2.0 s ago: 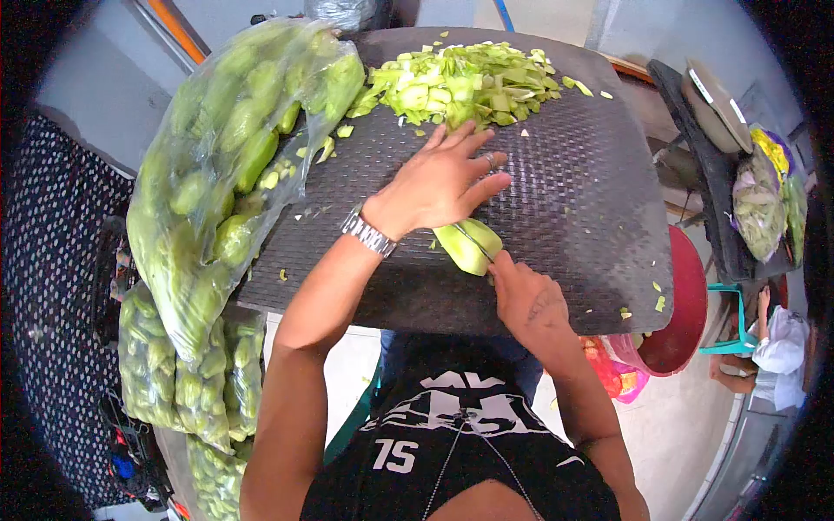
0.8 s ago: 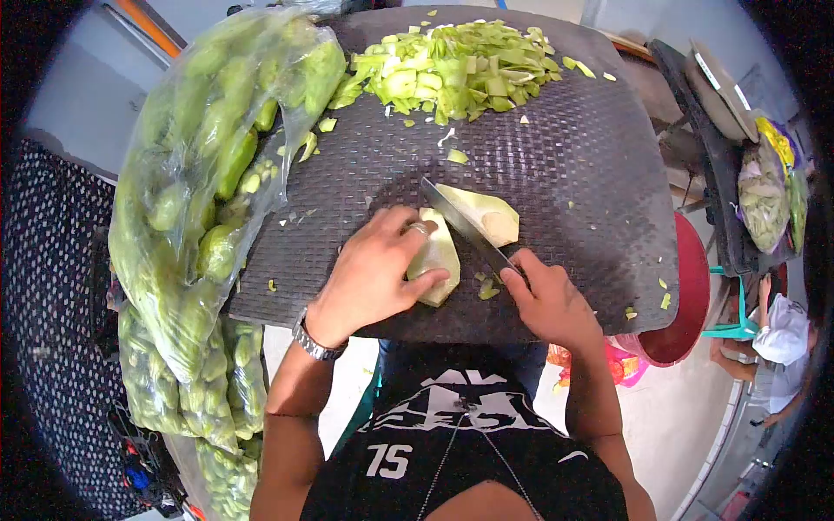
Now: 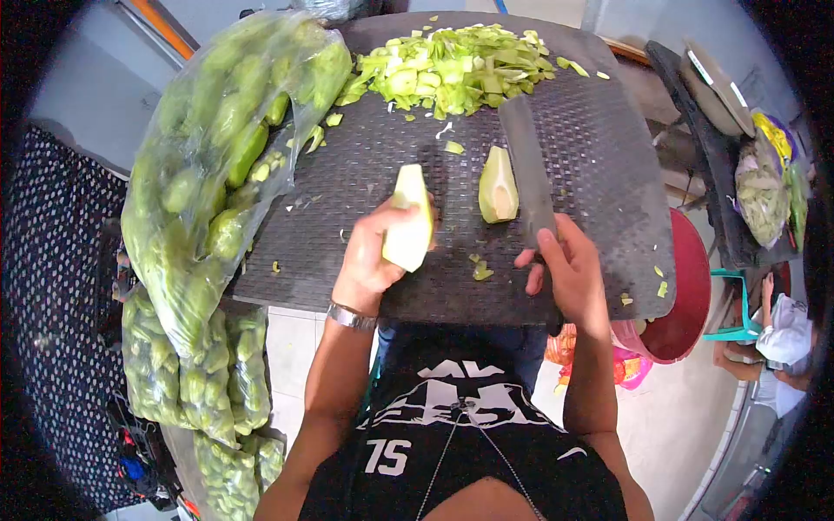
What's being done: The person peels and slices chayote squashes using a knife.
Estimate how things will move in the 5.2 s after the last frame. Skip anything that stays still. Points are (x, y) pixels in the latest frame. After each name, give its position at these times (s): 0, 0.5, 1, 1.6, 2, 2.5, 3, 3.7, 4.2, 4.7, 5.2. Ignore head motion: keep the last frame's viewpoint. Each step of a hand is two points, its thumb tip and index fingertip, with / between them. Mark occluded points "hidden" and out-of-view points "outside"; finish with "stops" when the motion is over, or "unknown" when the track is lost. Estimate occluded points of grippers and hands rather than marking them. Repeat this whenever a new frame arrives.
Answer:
large kitchen knife: (532, 185) (483, 243) (489, 261) (493, 259) (492, 257) (488, 262) (473, 262) (450, 263) (442, 262) (448, 260) (452, 262)
peeled chayote half: (409, 219) (429, 201) (418, 183) (428, 178) (435, 187) (445, 187) (443, 184) (391, 176) (391, 178) (400, 185) (392, 192)
left hand: (418, 209)/(436, 193) (394, 170)/(436, 156) (381, 155)/(418, 136) (393, 149)/(427, 135) (403, 157)/(438, 140) (407, 157)/(455, 154) (399, 166)/(449, 161) (348, 153)/(386, 135) (330, 161)/(385, 140) (338, 166)/(395, 146) (328, 177)/(389, 157)
right hand: (539, 233)/(528, 225) (499, 291)/(507, 234) (507, 312)/(511, 256) (512, 311)/(521, 254) (515, 309)/(517, 254) (509, 312)/(512, 256) (493, 313)/(494, 261) (475, 310)/(480, 250) (480, 308)/(474, 263) (486, 304)/(480, 261) (489, 311)/(484, 268)

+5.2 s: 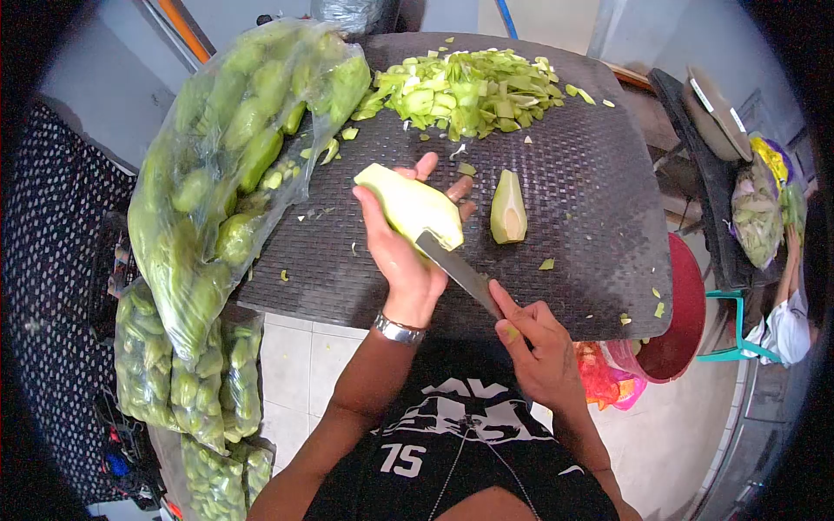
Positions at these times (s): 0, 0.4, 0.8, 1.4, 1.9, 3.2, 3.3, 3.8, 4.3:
large kitchen knife: (467, 279) (463, 272) (453, 265) (500, 249) (497, 258) (481, 276) (497, 261) (533, 229) (543, 290)
peeled chayote half: (413, 208) (411, 215) (405, 211) (418, 207) (433, 199) (449, 207) (450, 215) (425, 219) (600, 208)
left hand: (353, 189)/(413, 175) (352, 196)/(407, 181) (358, 197)/(396, 182) (388, 172)/(417, 173) (401, 168)/(440, 164) (402, 199)/(457, 186) (402, 195)/(456, 184) (393, 200)/(428, 191) (604, 221)/(596, 211)
right hand: (500, 327)/(496, 286) (495, 322)/(494, 280) (485, 316)/(487, 274) (511, 301)/(499, 294) (511, 304)/(517, 256) (494, 314)/(487, 273) (512, 300)/(506, 258) (554, 281)/(560, 237) (542, 298)/(542, 284)

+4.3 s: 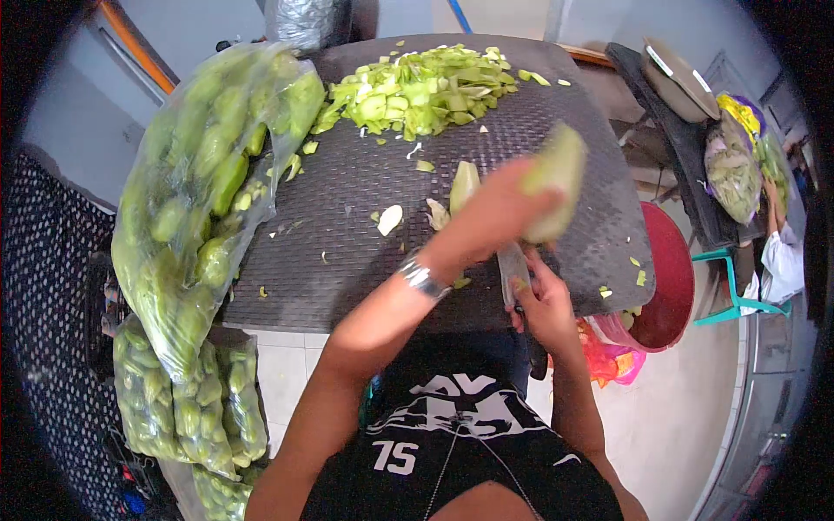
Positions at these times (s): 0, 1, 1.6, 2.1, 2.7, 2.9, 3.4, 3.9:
large kitchen knife: (513, 274) (558, 247) (500, 250) (485, 255) (477, 261) stops
peeled chayote half: (464, 189) (508, 194) (420, 158) (410, 170) (413, 179) (414, 179) (428, 184) (431, 189)
left hand: (558, 194)/(551, 187) (505, 210)/(491, 185) (370, 140)/(426, 127) (376, 146)/(426, 135) (377, 150)/(420, 145) (380, 152)/(424, 147) (395, 157)/(439, 150) (396, 164)/(440, 160)
right hand: (513, 281)/(511, 267) (551, 277)/(556, 272) (505, 304)/(521, 243) (497, 302)/(506, 243) (490, 312)/(499, 254) (492, 311)/(498, 253) (492, 314)/(498, 256) (481, 310)/(490, 251)

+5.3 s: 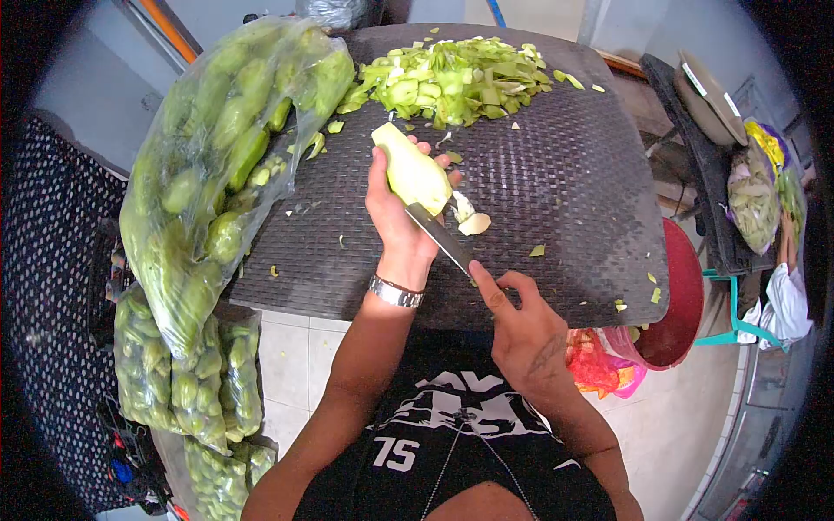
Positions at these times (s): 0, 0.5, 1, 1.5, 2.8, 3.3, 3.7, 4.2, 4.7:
large kitchen knife: (451, 249) (447, 241) (433, 229) (492, 248) (495, 268) (498, 255) (496, 251) (524, 256) (562, 230)
peeled chayote half: (413, 172) (427, 188) (422, 201) (419, 185) (437, 181) (467, 199) (458, 198) (439, 186) (356, 163)
left hand: (372, 149)/(413, 139) (379, 176)/(423, 158) (370, 198)/(422, 175) (379, 155)/(420, 149) (388, 158)/(447, 151) (424, 173)/(481, 169) (420, 175)/(472, 167) (408, 157)/(450, 156) (344, 151)/(353, 145)
right hand: (506, 313)/(477, 267) (504, 310)/(474, 260) (487, 300)/(458, 246) (509, 300)/(514, 240) (505, 307)/(506, 258) (504, 285)/(503, 240) (505, 281)/(497, 241) (535, 294)/(530, 247) (567, 261)/(573, 228)

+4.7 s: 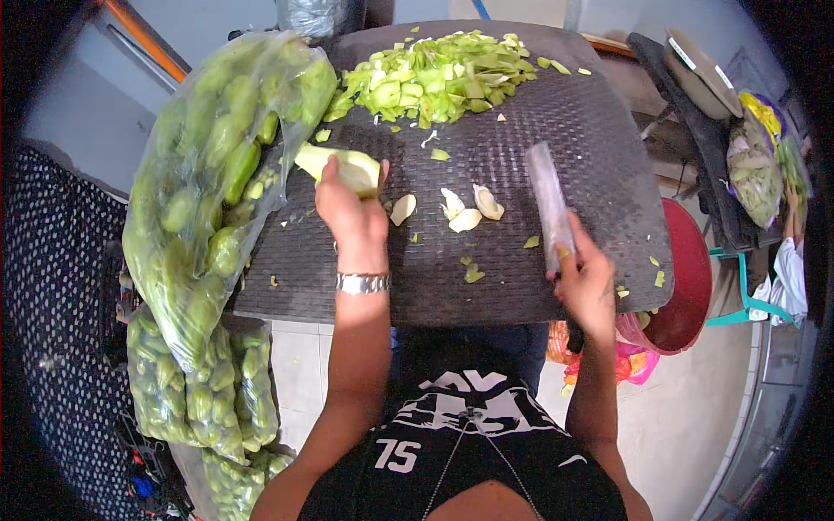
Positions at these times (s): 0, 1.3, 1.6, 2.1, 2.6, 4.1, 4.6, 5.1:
large kitchen knife: (554, 219) (517, 212) (511, 214) (509, 216) (506, 214) (436, 279) (479, 199) (498, 206)
whole green chayote: (240, 171) (240, 171) (244, 154) (244, 160) (280, 180) (461, 252) (416, 261) (413, 252)
left hand: (328, 159)/(338, 152) (276, 192)/(269, 188) (261, 165)/(244, 168) (257, 174)/(240, 164) (263, 175)/(253, 155) (485, 280)/(471, 234) (411, 234)/(440, 244) (390, 216)/(434, 210)
right hand: (561, 250)/(565, 215) (518, 236)/(515, 235) (515, 241)/(513, 237) (512, 245)/(512, 239) (509, 244)/(509, 238) (467, 311)/(508, 259) (519, 217)/(547, 235) (525, 219)/(543, 237)

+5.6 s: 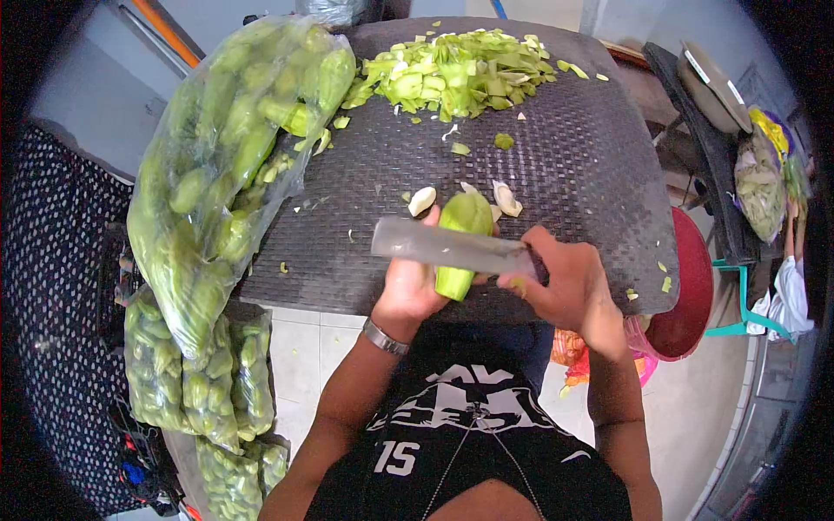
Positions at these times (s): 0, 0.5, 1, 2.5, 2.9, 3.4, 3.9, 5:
large kitchen knife: (463, 251) (465, 279) (466, 246) (528, 198) (441, 280) (451, 251) (509, 198) (465, 239)
whole green chayote: (461, 242) (470, 264) (464, 273) (413, 252) (447, 236) (448, 246) (433, 255) (433, 243)
left hand: (427, 204)/(476, 204) (437, 210)/(492, 237) (436, 223)/(486, 251) (408, 281)/(410, 204) (474, 272)/(432, 206) (478, 292)/(447, 227) (430, 236)/(453, 232) (396, 226)/(444, 219)
right hand: (496, 280)/(528, 249) (498, 298)/(531, 256) (500, 254)/(528, 230) (548, 209)/(567, 232) (476, 306)/(519, 270) (486, 273)/(513, 239) (536, 219)/(550, 241) (493, 278)/(513, 271)

